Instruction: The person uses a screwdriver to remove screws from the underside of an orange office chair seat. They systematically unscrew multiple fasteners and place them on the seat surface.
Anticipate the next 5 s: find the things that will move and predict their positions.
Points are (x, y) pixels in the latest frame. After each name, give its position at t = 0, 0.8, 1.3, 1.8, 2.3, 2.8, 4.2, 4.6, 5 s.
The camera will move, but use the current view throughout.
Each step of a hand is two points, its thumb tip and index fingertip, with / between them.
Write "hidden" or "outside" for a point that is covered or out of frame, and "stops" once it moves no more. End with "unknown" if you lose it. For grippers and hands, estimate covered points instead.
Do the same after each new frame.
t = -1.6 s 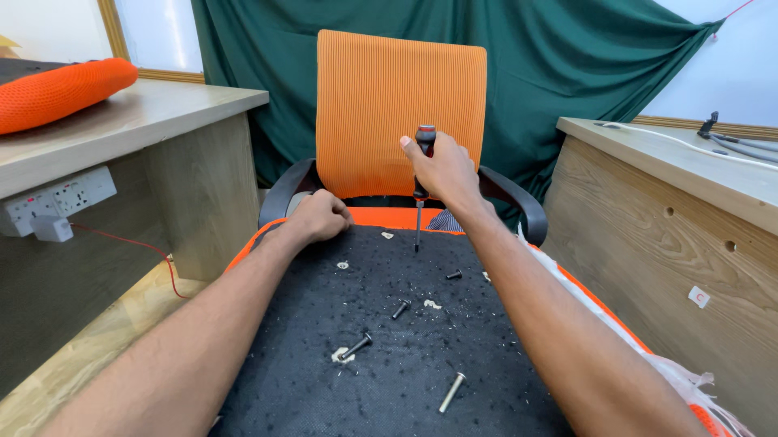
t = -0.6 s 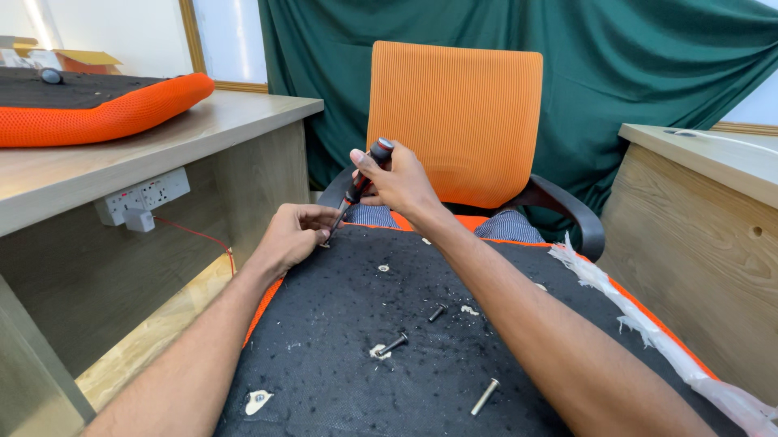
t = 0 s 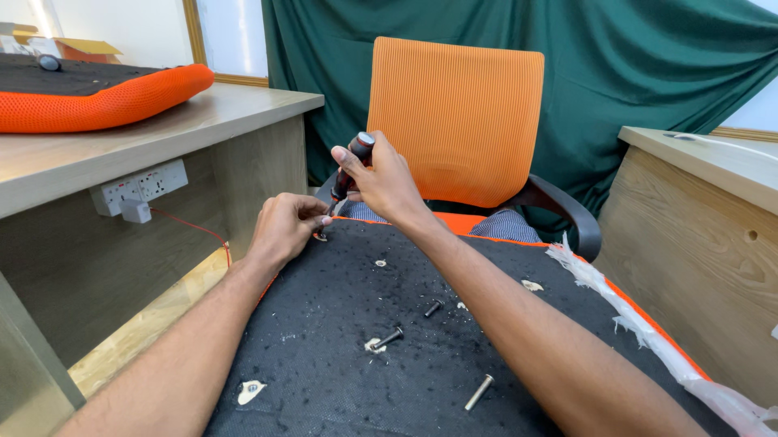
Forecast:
red and black screwdriver: (343, 186) (340, 185) (345, 187) (344, 186) (337, 184) (340, 185) (360, 177) (360, 184) (353, 178)
left hand: (330, 219)/(329, 207) (323, 219)/(330, 213) (320, 221)/(333, 212) (328, 221)/(332, 214) (330, 224)/(326, 215) (332, 225)/(326, 218) (353, 215)/(347, 209) (349, 218)/(344, 209) (350, 216)/(341, 213)
right hand: (335, 150)/(355, 159) (328, 159)/(352, 167) (332, 155)/(358, 165) (347, 143)/(355, 126) (333, 144)/(345, 130) (342, 139)/(346, 130) (375, 149)/(379, 117) (373, 140)/(380, 131) (372, 136)/(363, 119)

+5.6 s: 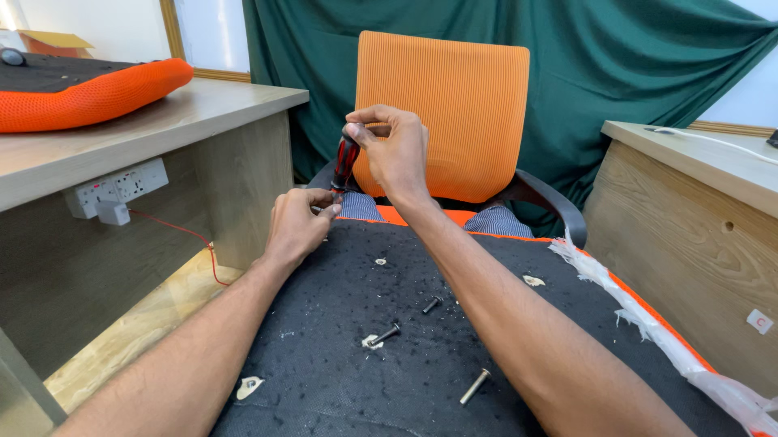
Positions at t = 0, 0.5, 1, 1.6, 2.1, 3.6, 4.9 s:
right hand: (350, 128)/(351, 120) (346, 129)/(355, 115) (351, 129)/(356, 120) (349, 122)/(353, 122) (340, 142)/(339, 133) (332, 154)/(351, 137) (329, 156)/(355, 147)

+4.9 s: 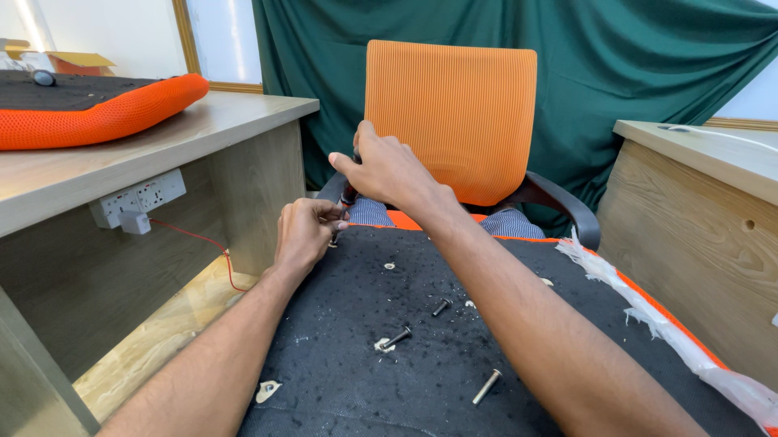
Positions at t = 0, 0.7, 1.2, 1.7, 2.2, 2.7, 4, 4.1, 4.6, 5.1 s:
left hand: (345, 222)/(344, 211) (341, 219)/(346, 207) (342, 220)/(338, 211) (344, 221)/(343, 209) (345, 224)/(340, 209) (343, 227)/(342, 218) (345, 231)/(338, 224) (345, 232)/(338, 225) (345, 229)/(337, 224) (323, 230)/(337, 222)
right hand: (339, 160)/(364, 150) (341, 152)/(356, 139) (330, 158)/(351, 146) (353, 170)/(346, 162) (347, 168)/(347, 148) (342, 171)/(343, 158) (336, 143)/(377, 130) (336, 153)/(370, 144) (332, 155)/(358, 147) (354, 166)/(358, 151)

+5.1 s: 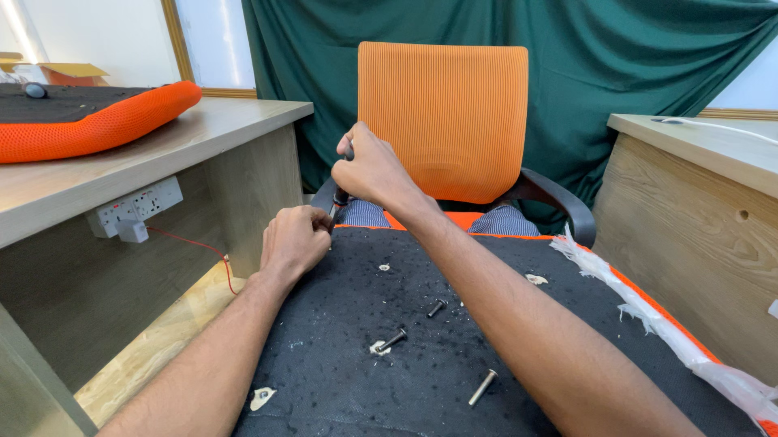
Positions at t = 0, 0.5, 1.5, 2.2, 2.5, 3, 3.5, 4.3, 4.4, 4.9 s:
right hand: (344, 168)/(347, 153) (348, 163)/(346, 145) (353, 173)/(351, 153) (337, 170)/(362, 153) (356, 169)/(359, 159) (351, 163)/(354, 147) (347, 163)/(360, 143) (332, 148)/(359, 146) (344, 159)/(364, 151) (338, 151)/(374, 145)

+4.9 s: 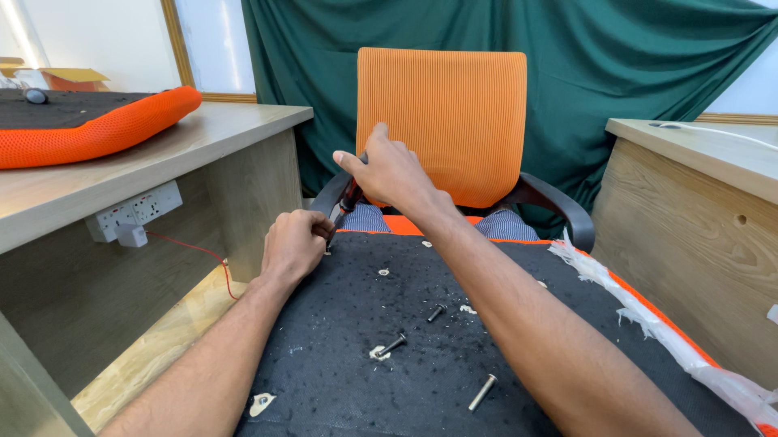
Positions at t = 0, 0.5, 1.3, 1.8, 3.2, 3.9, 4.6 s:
right hand: (338, 157)/(374, 151) (353, 162)/(379, 154) (346, 172)/(350, 159) (357, 172)/(360, 158) (353, 170)/(362, 153) (347, 176)/(366, 154) (355, 164)/(359, 155)

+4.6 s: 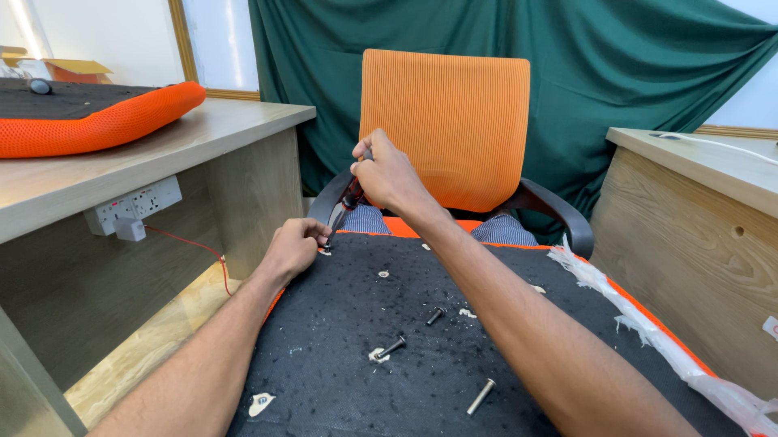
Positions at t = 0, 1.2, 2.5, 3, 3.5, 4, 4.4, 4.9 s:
left hand: (308, 243)/(328, 233) (340, 219)/(341, 211) (335, 226)/(340, 215) (344, 228)/(332, 219) (341, 225)/(332, 216) (334, 220)/(341, 214) (344, 222)/(330, 215) (330, 223)/(339, 214)
right hand: (358, 166)/(363, 157) (351, 158)/(352, 139) (344, 155)/(354, 142) (337, 157)/(353, 147) (339, 150)/(358, 147) stops

